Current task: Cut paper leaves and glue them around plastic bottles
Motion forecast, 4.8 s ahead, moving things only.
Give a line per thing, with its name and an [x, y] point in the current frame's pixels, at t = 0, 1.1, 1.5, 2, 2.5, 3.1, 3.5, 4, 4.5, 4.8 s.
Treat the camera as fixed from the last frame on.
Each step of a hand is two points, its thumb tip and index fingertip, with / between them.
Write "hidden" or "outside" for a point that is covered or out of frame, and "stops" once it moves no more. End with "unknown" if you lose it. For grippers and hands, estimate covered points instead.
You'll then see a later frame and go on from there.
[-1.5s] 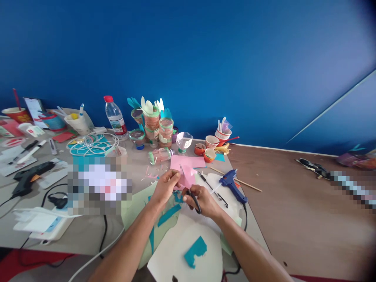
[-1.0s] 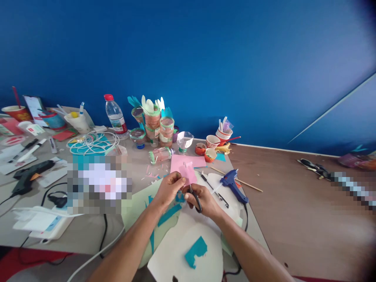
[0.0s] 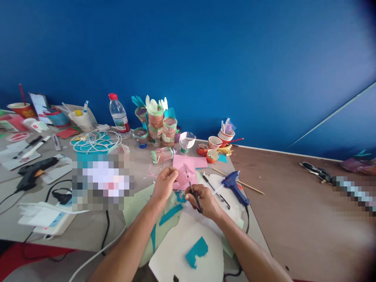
black-handled scissors: [193, 192] [189, 194] [189, 194] [190, 194] [194, 189] [195, 192] [195, 191] [194, 196] [194, 201] [193, 191]
small pink paper leaf cutout: [183, 176] [176, 173] [177, 174] [179, 176] [176, 174] [167, 166] [168, 166] stops
left hand: [179, 171]/[177, 176] [175, 167]/[172, 175] [177, 171]/[175, 177] [178, 173]/[176, 178] [176, 169]/[176, 174] [170, 167]/[166, 168] [170, 165]/[165, 170] [172, 166]/[167, 169] stops
right hand: [183, 196]/[187, 200] [179, 199]/[185, 203] [179, 199]/[185, 202] [180, 199]/[186, 202] [185, 190]/[188, 194] [193, 194]/[196, 181] [192, 196]/[197, 188] [191, 203]/[193, 181] [193, 216]/[189, 186] [192, 198]/[193, 182]

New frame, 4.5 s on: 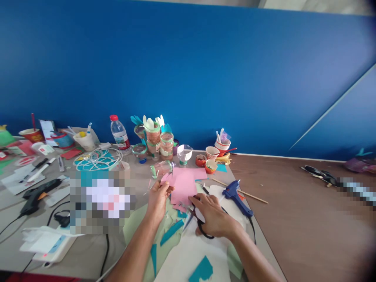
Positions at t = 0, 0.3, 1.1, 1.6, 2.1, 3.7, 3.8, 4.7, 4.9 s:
black-handled scissors: [195, 215] [194, 205] [193, 209] [197, 219] stops
small pink paper leaf cutout: [168, 180] [169, 181] [169, 180] [184, 189] [193, 189] [201, 189] [199, 193] [201, 187] [200, 190]
small clear plastic bottle with green trim: [162, 168] [162, 168] [162, 168] [162, 168] [163, 169] [193, 188] [192, 191] [189, 198] [189, 198]
left hand: [171, 182]/[167, 184] [172, 182]/[168, 185] [172, 182]/[168, 185] [182, 187]/[182, 188] [160, 178]/[155, 168] [185, 190]/[187, 183] [183, 189]/[185, 179] [187, 194]/[186, 180] [188, 194]/[188, 180]
right hand: [196, 232]/[189, 200] [193, 212]/[194, 195] [202, 221]/[187, 198] [191, 199]/[187, 192] [199, 192]/[200, 198] [205, 191]/[205, 197] [202, 195]/[203, 200] [207, 188]/[208, 192] [207, 190]/[208, 192]

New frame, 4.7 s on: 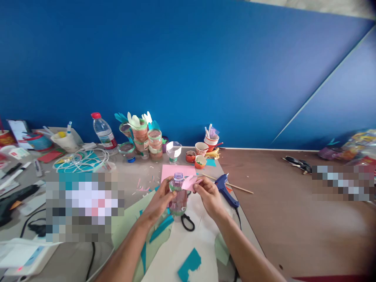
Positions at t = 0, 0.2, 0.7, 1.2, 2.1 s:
small pink paper leaf cutout: [189, 183] [187, 186] [190, 184] [191, 178] [181, 203]
small clear plastic bottle with green trim: [178, 195] [177, 194] [167, 185] [164, 180] [178, 195]
left hand: [175, 191]/[175, 177] [176, 191]/[176, 177] [163, 180]/[165, 172] [157, 177]/[156, 175] [178, 199]/[177, 182]
right hand: [194, 184]/[196, 187] [194, 186]/[196, 187] [190, 188]/[190, 178] [195, 182]/[195, 181] [187, 199]/[184, 202]

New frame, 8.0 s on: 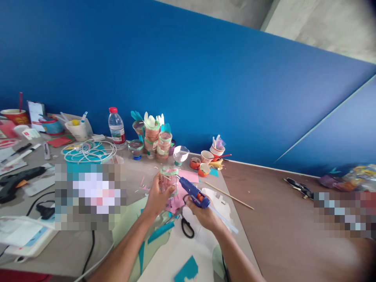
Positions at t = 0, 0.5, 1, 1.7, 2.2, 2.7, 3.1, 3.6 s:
blue hot glue gun: [194, 192] [194, 192] [201, 189] [210, 186] [220, 199] [222, 195] [222, 199] [221, 202]
right hand: [187, 200]/[192, 206] [187, 200]/[192, 206] [194, 196]/[192, 197] [207, 195]/[206, 188] [223, 208]/[222, 199] [221, 203]/[222, 197] [223, 207]/[222, 199] [224, 208]/[225, 198]

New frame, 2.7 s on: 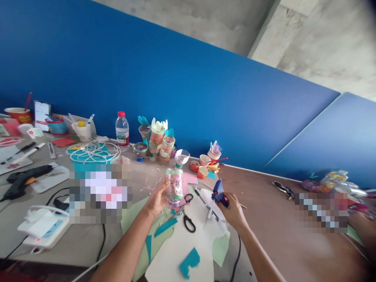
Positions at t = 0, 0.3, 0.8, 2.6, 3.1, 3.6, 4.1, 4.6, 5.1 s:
small clear plastic bottle with green trim: [175, 186] [176, 184] [176, 184] [189, 185] [181, 181] [174, 179] stops
blue hot glue gun: [220, 194] [219, 198] [219, 201] [224, 199] [224, 199] [220, 202] [220, 200] [242, 192] [205, 181]
right hand: [219, 201]/[219, 196] [221, 206]/[220, 199] [222, 207]/[222, 198] [195, 197]/[186, 195] [200, 186]/[195, 184] [225, 204]/[226, 197] [224, 209]/[223, 201] [244, 202]/[232, 192] [195, 189]/[194, 187]

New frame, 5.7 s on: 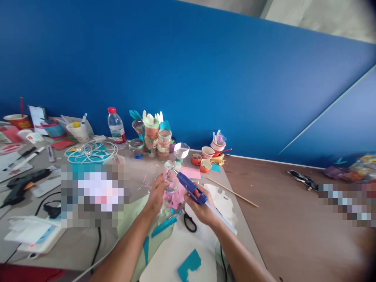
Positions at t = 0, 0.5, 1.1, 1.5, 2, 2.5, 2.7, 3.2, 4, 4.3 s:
blue hot glue gun: [192, 188] [190, 190] [193, 188] [195, 185] [194, 188] [192, 191] [198, 186] [211, 186] [226, 199] [226, 199]
right hand: [186, 196]/[188, 197] [185, 197]/[191, 200] [187, 195]/[192, 201] [189, 192]/[192, 200] [187, 194]/[192, 201] [186, 198]/[189, 200] [192, 194]/[191, 189] [214, 195]/[213, 186] [190, 202]/[184, 199] [179, 200]/[184, 197]

